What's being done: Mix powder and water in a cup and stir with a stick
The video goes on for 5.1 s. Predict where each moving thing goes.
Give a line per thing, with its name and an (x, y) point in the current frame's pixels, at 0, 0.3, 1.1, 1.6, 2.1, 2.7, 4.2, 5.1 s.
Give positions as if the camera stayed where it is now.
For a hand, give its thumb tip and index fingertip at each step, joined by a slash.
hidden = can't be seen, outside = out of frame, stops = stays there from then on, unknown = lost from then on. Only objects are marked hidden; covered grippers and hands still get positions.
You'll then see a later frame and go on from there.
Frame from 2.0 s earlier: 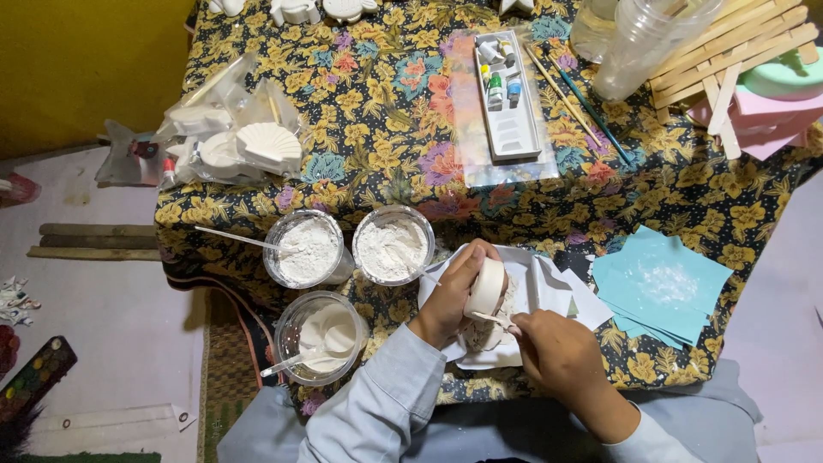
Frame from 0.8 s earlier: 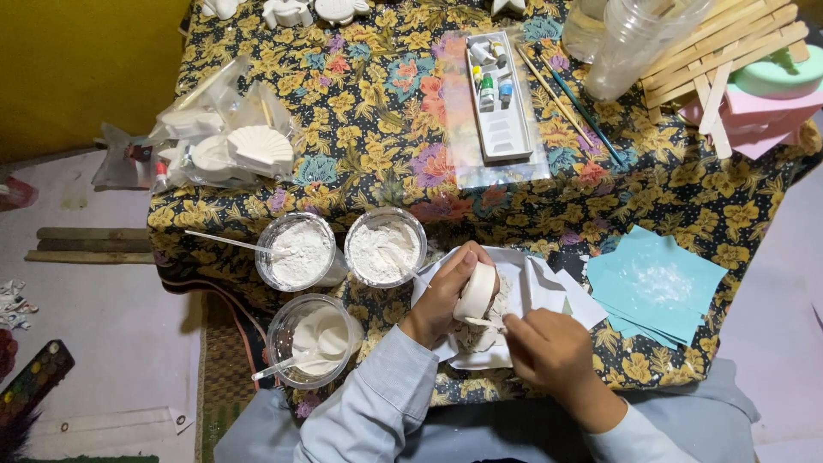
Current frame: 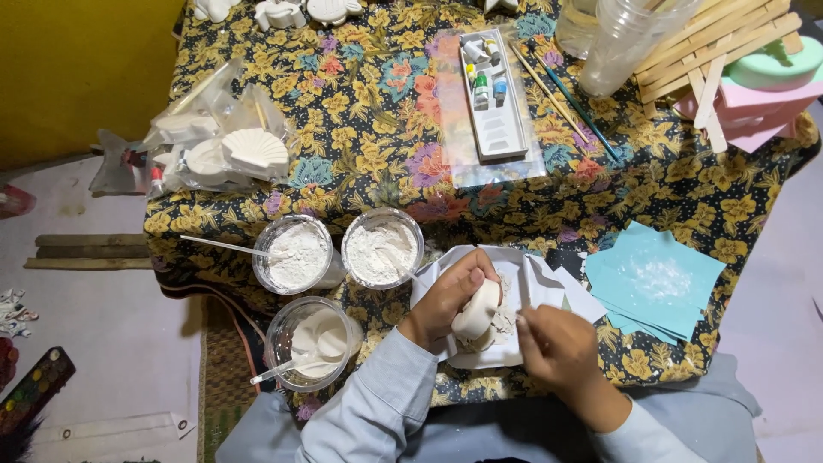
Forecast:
white spiral shell plaster cast: (477, 310) (478, 316) (495, 310) (533, 282) (467, 283) (478, 285) (475, 298) (474, 308)
wooden craft stick: (523, 293) (505, 324) (525, 294) (568, 298) (503, 313) (485, 315) (498, 297) (523, 280)
left hand: (482, 273)/(493, 282) (483, 279)/(496, 286) (497, 299)/(499, 270) (497, 296)/(490, 238) (463, 246)/(470, 258) (476, 246)/(477, 258) (480, 258)/(482, 266) (480, 264)/(480, 274)
right hand: (521, 323)/(515, 327) (519, 331)/(516, 329) (526, 312)/(515, 288) (539, 302)/(552, 305) (524, 324)/(512, 315) (511, 328)/(504, 316) (516, 314)/(515, 308) (525, 307)/(523, 300)

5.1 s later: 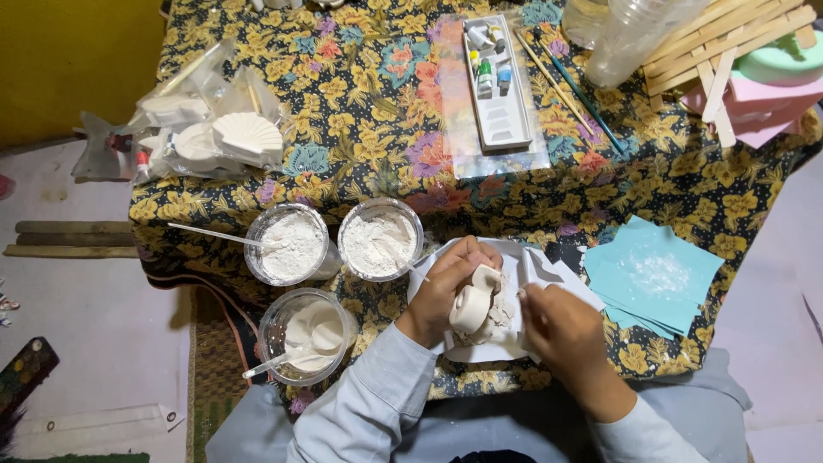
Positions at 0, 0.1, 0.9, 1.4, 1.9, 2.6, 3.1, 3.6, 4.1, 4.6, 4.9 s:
white spiral shell plaster cast: (473, 302) (474, 302) (473, 302) (476, 305) (471, 289) (488, 268) (480, 267) (464, 266) (476, 275) (489, 251) (488, 250)
wooden craft stick: (522, 275) (525, 281) (522, 279) (499, 303) (519, 300) (522, 228) (583, 212) (580, 204) (556, 248) (524, 300) hidden
left hand: (480, 258)/(480, 268) (482, 256)/(481, 268) (485, 258)/(482, 269) (489, 260)/(485, 274) (479, 246)/(490, 257) (480, 272)/(486, 241) (490, 286)/(480, 241) (472, 279)/(465, 240) (468, 279)/(476, 252) (453, 241)/(477, 229) (438, 233)/(485, 223)
right hand: (523, 302)/(522, 295) (519, 310)/(517, 300) (517, 312)/(511, 304) (516, 314)/(515, 315) (511, 317)/(526, 275) (499, 234)/(494, 237) (533, 246)/(522, 208) (579, 226)/(581, 208) (502, 333)/(473, 274) (523, 274)/(533, 206) (496, 296)/(491, 232)

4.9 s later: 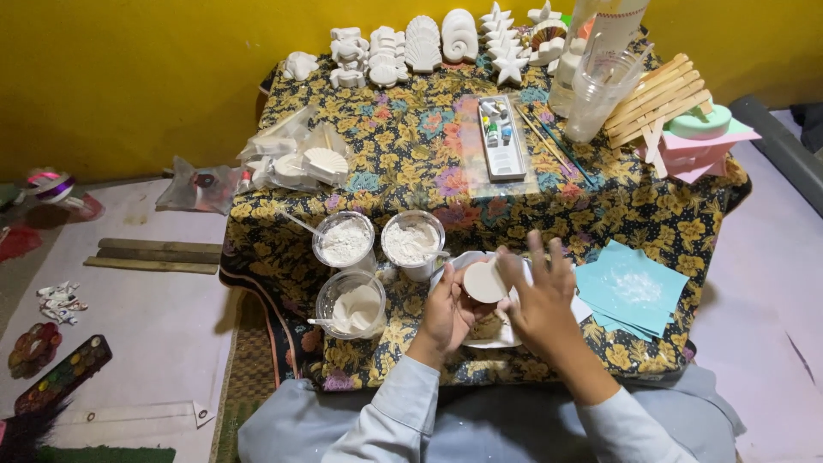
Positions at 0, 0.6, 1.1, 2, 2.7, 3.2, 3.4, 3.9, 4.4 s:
white spiral shell plaster cast: (486, 280) (487, 278) (488, 295) (498, 300) (509, 292) (508, 298) (513, 292) (510, 300) (513, 303)
left hand: (446, 263)/(485, 260) (464, 274)/(480, 259) (501, 308)/(488, 272) (487, 315)/(487, 290) (500, 316)/(487, 274) (495, 311)/(495, 286) (489, 307)/(481, 279) (475, 306)/(475, 304) (493, 303)/(496, 283)
right hand: (491, 313)/(489, 265) (507, 316)/(494, 281) (514, 325)/(496, 275) (513, 316)/(504, 285) (513, 311)/(525, 283) (511, 314)/(519, 287) (520, 309)/(530, 282) (517, 320)/(528, 292) (521, 322)/(527, 307)

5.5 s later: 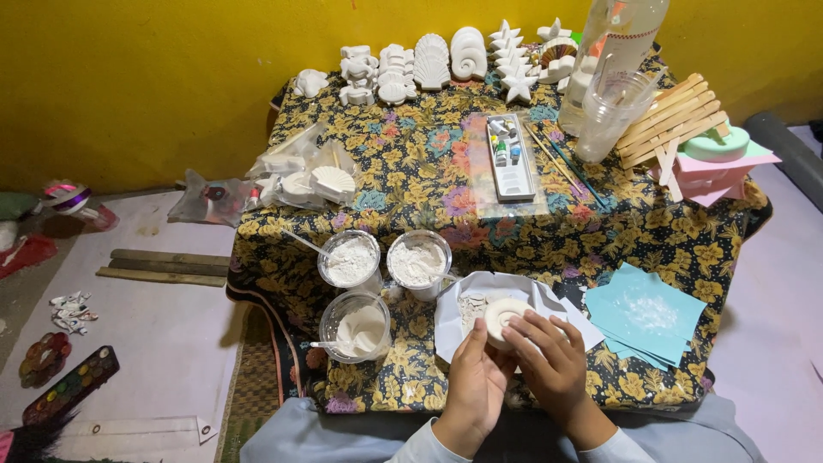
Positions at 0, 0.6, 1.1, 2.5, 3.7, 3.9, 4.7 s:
white spiral shell plaster cast: (508, 323) (505, 330) (492, 312) (422, 123) stops
white paper with green sandpaper piece: (584, 325) (584, 325) (584, 325) (584, 325) (584, 325) (537, 351) (591, 303)
left hand: (477, 321)/(502, 310) (490, 336)/(469, 289) (464, 342)/(441, 298) (416, 339)/(417, 327) (440, 333)/(431, 328) (436, 331)/(429, 327) (431, 333)/(437, 317)
right hand: (512, 345)/(507, 330) (538, 316)/(525, 294) (493, 316)/(491, 301) (424, 110)/(437, 120) (534, 329)/(540, 278) (536, 319)/(540, 270) (601, 281)/(624, 272)

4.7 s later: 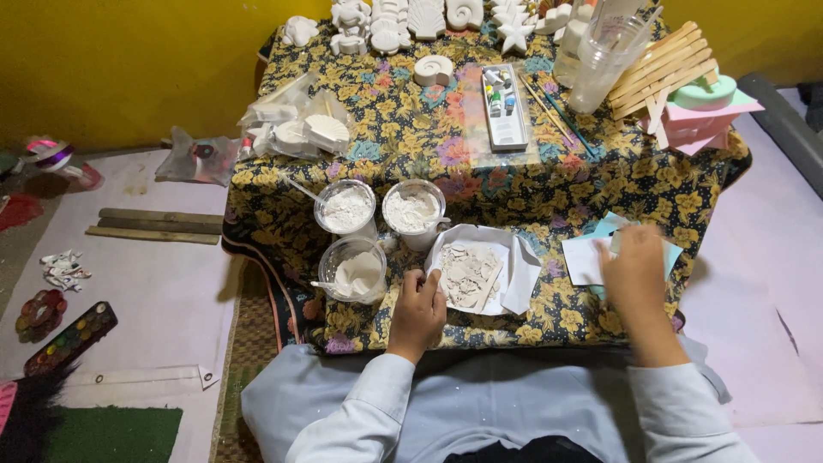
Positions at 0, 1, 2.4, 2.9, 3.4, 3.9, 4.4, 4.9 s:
white paper tray with plaster scraps: (481, 270) (480, 276) (574, 254) stops
white paper with green sandpaper piece: (592, 258) (612, 261) hidden hidden hidden hidden hidden hidden
clear plastic cup with plaster residue: (352, 270) (352, 270) (419, 305) (475, 295) (484, 260) (490, 255) (491, 265) (483, 272)
plaster-coated plastic spoon: (331, 286) (331, 286) (406, 324) (474, 306) (525, 269) (511, 271) (516, 276) (508, 279)
left hand: (434, 290)/(439, 275) (437, 294)/(439, 285) (432, 289)/(390, 265) (480, 294)/(457, 271) (484, 295)/(462, 241) (475, 293)/(462, 246) (486, 294)/(468, 251) (488, 304)/(472, 248)
right hand: (599, 241)/(621, 233) (506, 286)/(530, 252) (506, 340)/(502, 324) (479, 310)/(477, 308) (558, 278)/(563, 274) (549, 271)/(551, 272) (551, 289)/(556, 282) (548, 289)/(550, 281)

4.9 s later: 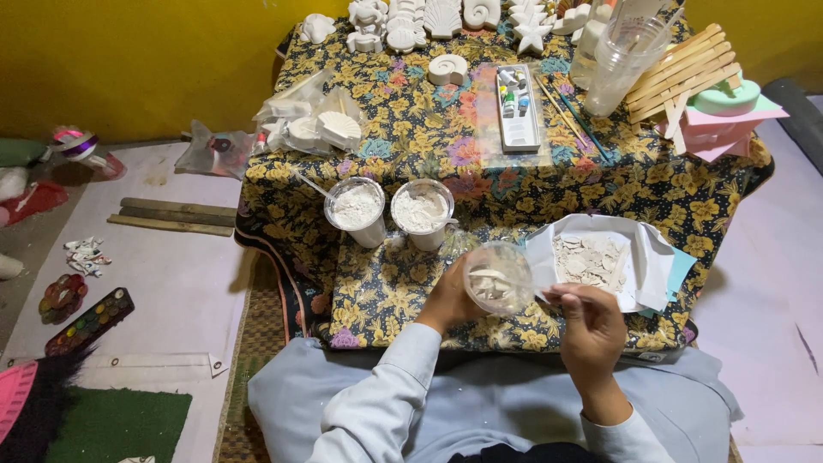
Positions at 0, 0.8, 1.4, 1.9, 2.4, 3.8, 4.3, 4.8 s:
clear plastic cup with plaster residue: (498, 279) (497, 282) (520, 334) (499, 270) (491, 291) (482, 269) (523, 248) (669, 249)
plaster-coated plastic spoon: (525, 289) (603, 264) stops
left hand: (502, 313)/(487, 253) (500, 307)/(490, 263) (527, 334)/(505, 289) (530, 330)/(491, 250) (511, 301)/(491, 252) (492, 294)/(461, 224) (455, 269)/(447, 228) (480, 265)/(477, 250)
right hand: (567, 301)/(569, 293) (660, 257)/(690, 243) (516, 288)/(498, 289) (538, 281)/(506, 276) (504, 291)/(488, 292) (506, 296)/(494, 282) (571, 274)/(563, 247) (707, 237)/(708, 207)

